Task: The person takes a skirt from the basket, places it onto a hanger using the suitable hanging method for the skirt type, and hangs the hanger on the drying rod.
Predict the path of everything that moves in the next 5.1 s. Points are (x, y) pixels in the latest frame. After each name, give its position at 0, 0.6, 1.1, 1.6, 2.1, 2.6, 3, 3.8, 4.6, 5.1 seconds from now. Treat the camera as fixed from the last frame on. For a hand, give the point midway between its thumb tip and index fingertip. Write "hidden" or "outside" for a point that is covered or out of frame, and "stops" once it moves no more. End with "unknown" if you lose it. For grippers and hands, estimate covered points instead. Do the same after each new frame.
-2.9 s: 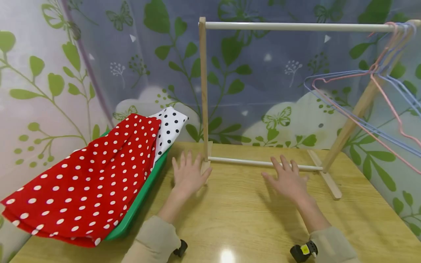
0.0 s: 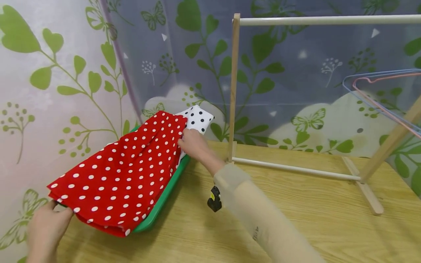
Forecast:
red skirt with white polka dots: (126, 174) (128, 174) (130, 172) (132, 173) (133, 174) (132, 174) (134, 172) (136, 173) (152, 162) (209, 157)
left hand: (74, 197) (83, 199) (87, 190) (85, 190) (85, 193) (85, 193) (87, 193) (88, 195) (87, 195) (95, 188)
right hand: (184, 141) (179, 146) (182, 144) (180, 136) (183, 131) (181, 134) (180, 126) (189, 119) (181, 87) (222, 80)

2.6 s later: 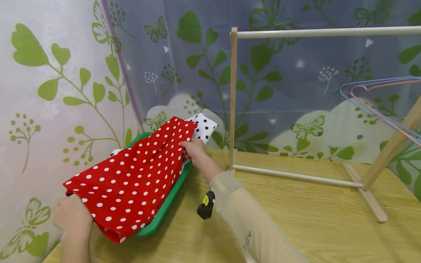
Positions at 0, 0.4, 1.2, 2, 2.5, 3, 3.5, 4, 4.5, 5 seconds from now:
red skirt with white polka dots: (134, 180) (136, 179) (137, 179) (147, 167) (179, 160) (194, 171) (213, 169) (226, 203) (255, 218) (255, 218)
left hand: (87, 200) (90, 200) (90, 202) (90, 203) (97, 195) (128, 182) (194, 198) (212, 223) (215, 241) (203, 231)
right hand: (182, 141) (182, 133) (190, 126) (182, 96) (221, 89) (257, 110) (281, 128) (296, 190) (330, 233) (326, 239)

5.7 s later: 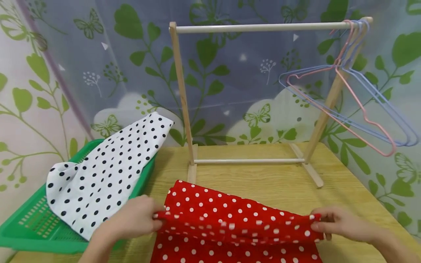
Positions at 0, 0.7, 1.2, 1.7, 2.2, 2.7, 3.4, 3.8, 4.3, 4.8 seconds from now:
red skirt with white polka dots: (234, 226) (245, 202) (246, 194) (245, 189) (247, 191) (249, 193) (251, 200) (251, 200) (250, 200) (247, 202)
left hand: (167, 219) (180, 150) (187, 135) (190, 127) (199, 131) (207, 135) (216, 155) (216, 152) (216, 139) (217, 171)
right hand: (308, 221) (306, 159) (301, 150) (300, 145) (295, 145) (292, 148) (284, 152) (279, 158) (279, 159) (284, 151)

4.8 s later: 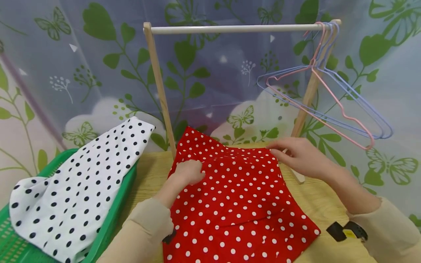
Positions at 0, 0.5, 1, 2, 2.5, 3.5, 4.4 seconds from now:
pink wire hanger: (317, 94) (317, 94) (314, 92) (313, 86) (320, 98) (289, 160) (308, 172)
left hand: (203, 174) (177, 180) (176, 182) (181, 182) stops
right hand: (267, 151) (334, 103) (327, 111) (327, 106) (339, 121) (299, 154) (298, 154)

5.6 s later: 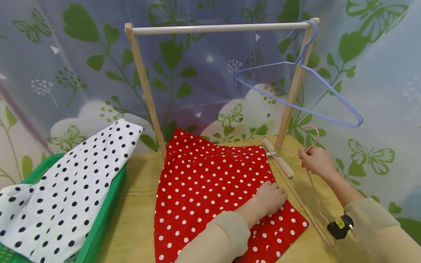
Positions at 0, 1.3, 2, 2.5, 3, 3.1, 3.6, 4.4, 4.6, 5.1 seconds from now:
pink wire hanger: (303, 175) (292, 171) (279, 172) (278, 173) (279, 173) (277, 173) (273, 174) (258, 177) (255, 177) (245, 172)
left hand: (277, 200) (273, 179) (274, 181) (279, 194) (284, 209) (280, 202) (276, 187) (258, 168) (256, 168) (243, 162)
right hand: (296, 155) (284, 155) (272, 159) (270, 161) (272, 162) (269, 163) (266, 161) (270, 172) (266, 172) (264, 154)

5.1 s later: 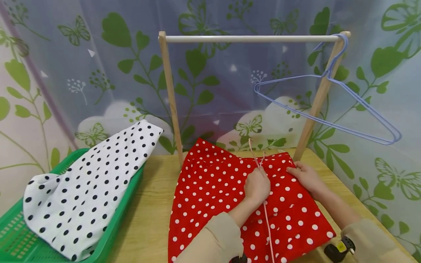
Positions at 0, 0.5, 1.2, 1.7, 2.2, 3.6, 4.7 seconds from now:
red skirt with white polka dots: (238, 197) (262, 202) (265, 200) hidden hidden (253, 192) (246, 188)
pink wire hanger: (262, 183) (255, 180) (253, 179) (253, 179) (252, 180) (270, 146) (262, 142)
left hand: (261, 172) (255, 170) (254, 170) (253, 170) (252, 169) (275, 117) (269, 111)
right hand: (283, 166) (293, 165) (302, 170) unknown

